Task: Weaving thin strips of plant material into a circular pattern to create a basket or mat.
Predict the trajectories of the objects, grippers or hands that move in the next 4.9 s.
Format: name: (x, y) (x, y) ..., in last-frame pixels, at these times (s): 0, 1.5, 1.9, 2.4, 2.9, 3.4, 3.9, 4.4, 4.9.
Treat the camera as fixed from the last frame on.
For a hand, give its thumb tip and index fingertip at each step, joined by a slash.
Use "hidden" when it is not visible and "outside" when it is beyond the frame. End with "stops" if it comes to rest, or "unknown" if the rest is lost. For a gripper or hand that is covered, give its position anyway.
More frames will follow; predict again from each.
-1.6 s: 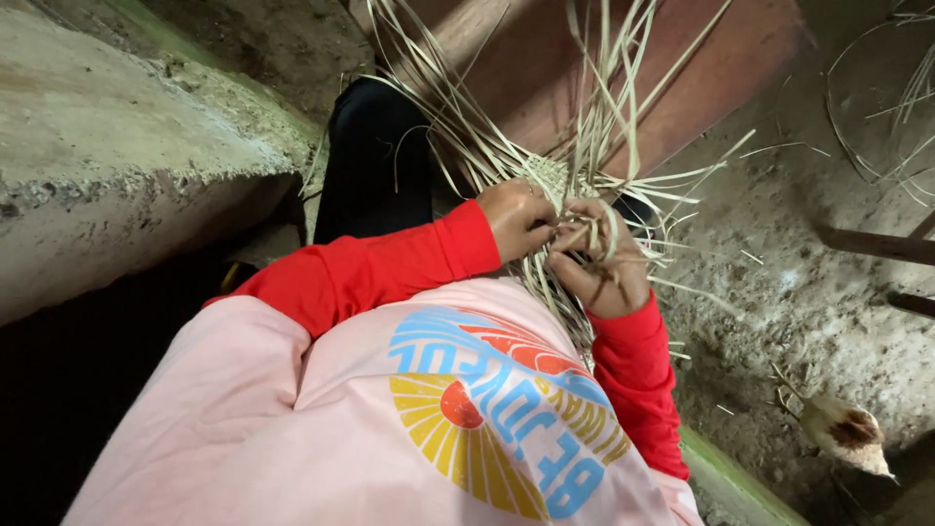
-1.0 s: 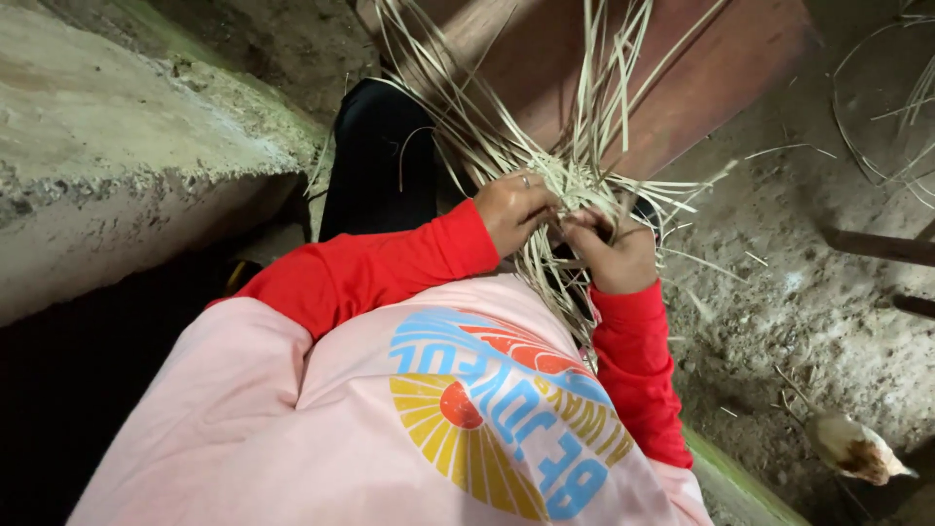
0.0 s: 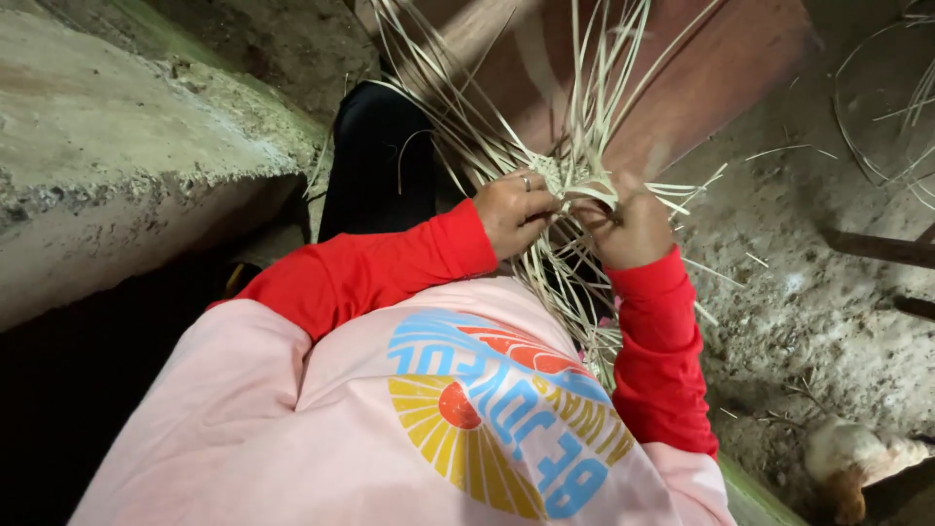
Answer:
right hand: (566, 206)/(590, 190) (574, 187)/(569, 191) (577, 199)/(574, 186) (567, 216)/(562, 208) (571, 225)/(579, 230) (562, 207)/(573, 201) (552, 197)/(557, 192) (578, 203)/(594, 199) (553, 196)/(568, 180)

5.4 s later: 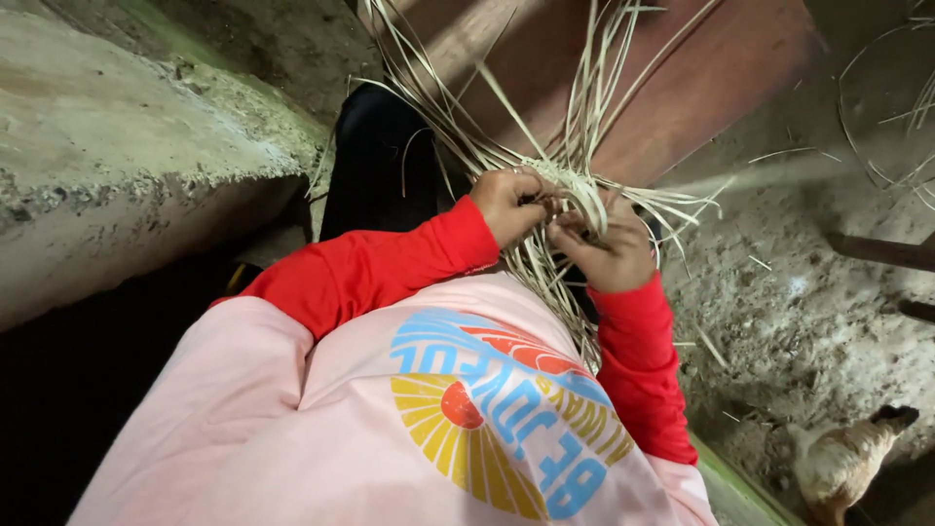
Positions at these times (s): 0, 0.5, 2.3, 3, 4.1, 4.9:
woven mat of pale plant strips: (561, 183) (563, 182) (573, 176) (561, 183) (572, 186) (580, 187)
left hand: (552, 212)/(548, 206) (556, 203)/(545, 204) (585, 191)/(574, 186) (564, 162)/(560, 181) (574, 183)/(567, 195) (574, 200)/(574, 199)
right hand: (557, 238)/(565, 213) (558, 223)/(562, 206) (606, 223)/(589, 216) (606, 309)/(626, 290) (534, 261)/(537, 248) (605, 233)/(617, 210)

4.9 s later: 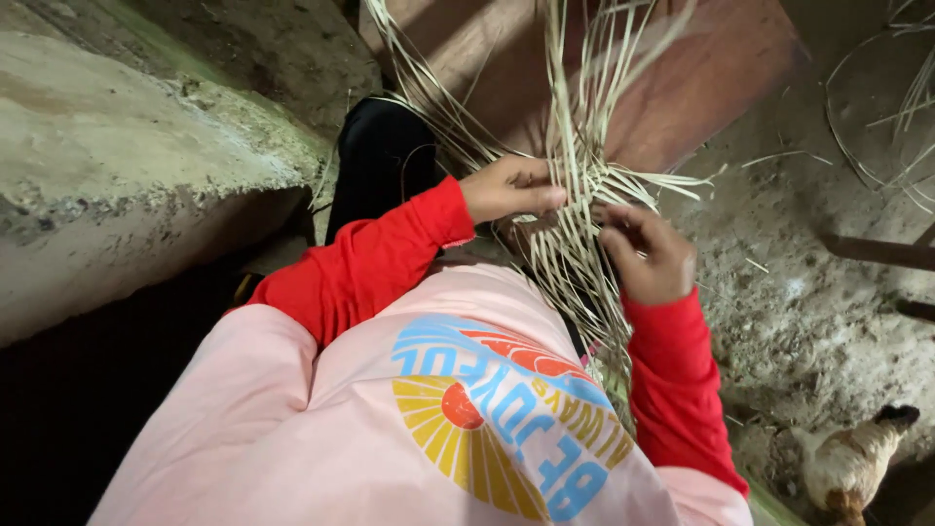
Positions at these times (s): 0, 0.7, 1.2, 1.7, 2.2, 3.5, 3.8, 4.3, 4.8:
woven mat of pale plant strips: (576, 190) (566, 184) (572, 179) (567, 179) (561, 178) (538, 189) (541, 186) stops
left hand: (569, 202)/(569, 202) (552, 225)/(546, 216) (546, 220)/(555, 200) (547, 217)/(548, 203) (542, 209)/(545, 196) (469, 123)/(478, 138) (525, 195)/(518, 198) (539, 220)/(536, 217) (537, 219)/(542, 214)
right hand: (601, 235)/(612, 212) (590, 197)/(595, 179) (593, 199)/(609, 169) (562, 225)/(562, 219) (561, 222)/(559, 220) (573, 220)/(580, 205) (567, 210)/(564, 201) (546, 226)/(556, 223) (545, 218)/(557, 215)

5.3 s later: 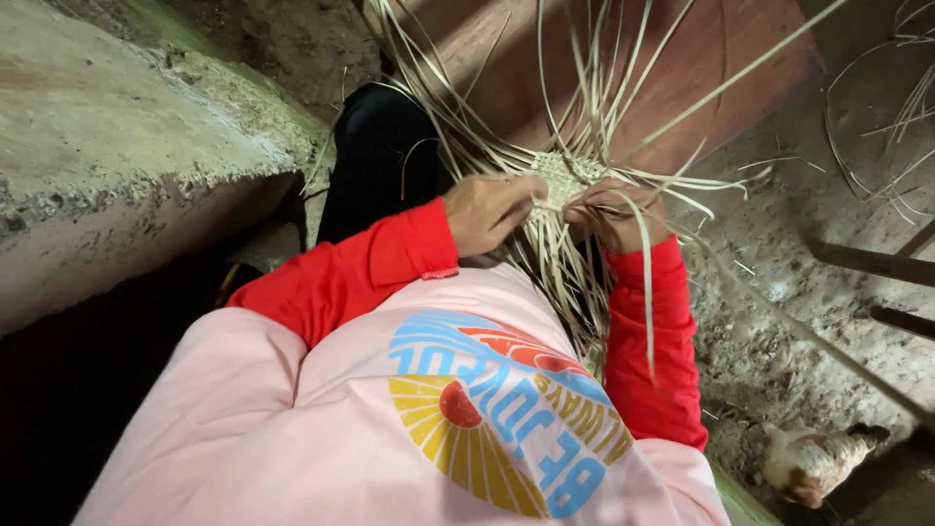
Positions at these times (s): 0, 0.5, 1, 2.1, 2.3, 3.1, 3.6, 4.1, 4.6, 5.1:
woven mat of pale plant strips: (557, 180) (552, 177) (557, 174) (559, 181) (562, 183) (558, 185) (565, 185) (578, 183) (591, 193) (573, 193)
left hand: (531, 208)/(544, 200) (542, 212)/(543, 204) (550, 203)/(543, 202) (543, 205)/(544, 202) (550, 214)/(548, 204) (543, 211)/(542, 210) (578, 210)/(552, 204) (575, 194)/(568, 202) (592, 202)/(580, 202) (549, 235)/(542, 221)
right hand: (564, 218)/(572, 214) (551, 215)/(566, 214) (572, 212)/(590, 194) (548, 234)/(560, 226) (538, 239)/(544, 232) (587, 189)/(581, 178) (584, 208)/(587, 188) (610, 206)/(600, 209) (443, 267)/(444, 256) (605, 217)/(600, 200)

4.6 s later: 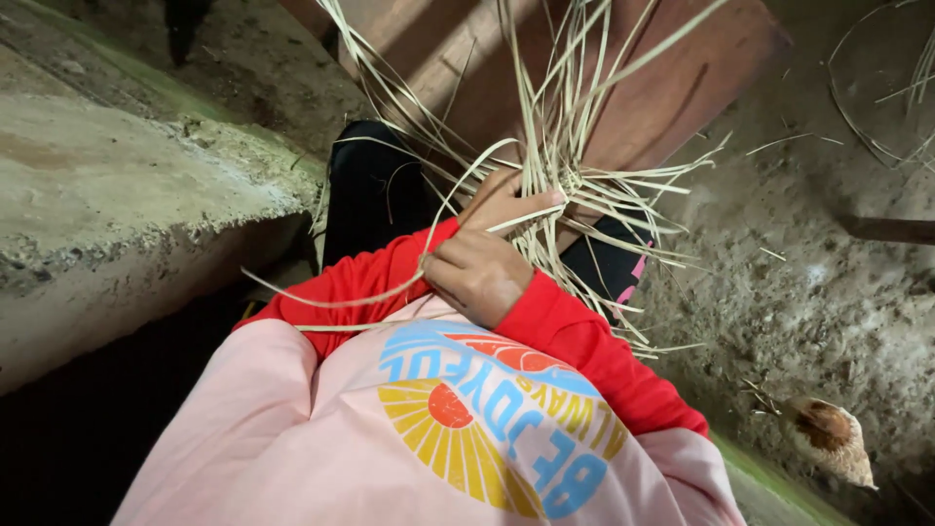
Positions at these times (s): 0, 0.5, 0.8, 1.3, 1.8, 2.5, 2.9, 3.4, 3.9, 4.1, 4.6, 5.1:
woven mat of pale plant strips: (557, 190) (542, 193) (530, 188) (520, 196) (516, 196) (514, 196) (520, 198) (520, 193) (515, 196) (512, 198) (513, 195) (531, 193)
left hand: (563, 199)/(554, 200) (528, 237)/(521, 224) (514, 220)/(517, 221) (513, 230)/(509, 237) (512, 235)/(504, 240) (516, 245)/(518, 236) (512, 238)/(518, 229) (503, 233)/(516, 222) (509, 238)/(513, 228) (507, 240)/(512, 229) (504, 233)/(511, 225) (399, 148)/(378, 105)
right hand: (421, 281)/(423, 270) (575, 211)/(565, 195) (566, 198)/(565, 152) (548, 222)/(544, 207) (548, 222)/(545, 209) (539, 223)/(541, 221) (538, 180)/(546, 162) (569, 202)/(560, 178) (545, 231)/(538, 180) (540, 229)/(538, 187) (542, 228)/(540, 207) (569, 215)/(568, 208)

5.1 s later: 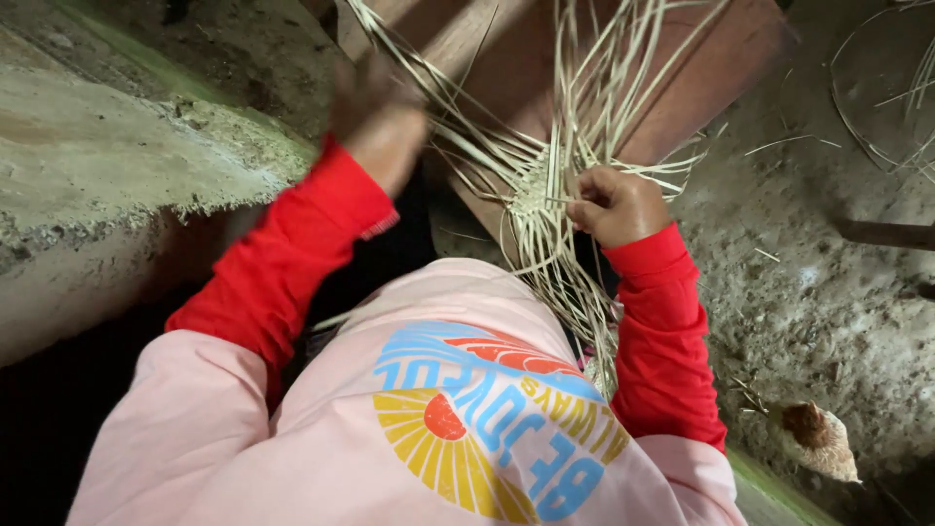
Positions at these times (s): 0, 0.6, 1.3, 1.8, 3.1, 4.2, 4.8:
left hand: (408, 136)/(388, 91) (547, 202)/(539, 198) (539, 209)/(537, 205) (522, 190)/(520, 191) (541, 214)/(525, 211) (534, 230)/(529, 230) (529, 226)/(530, 229)
right hand: (578, 212)/(577, 204) (570, 204)/(571, 192) (571, 163)/(581, 151) (615, 182)/(620, 176) (555, 220)/(564, 163) (542, 214)/(549, 208) (534, 257)/(535, 254)

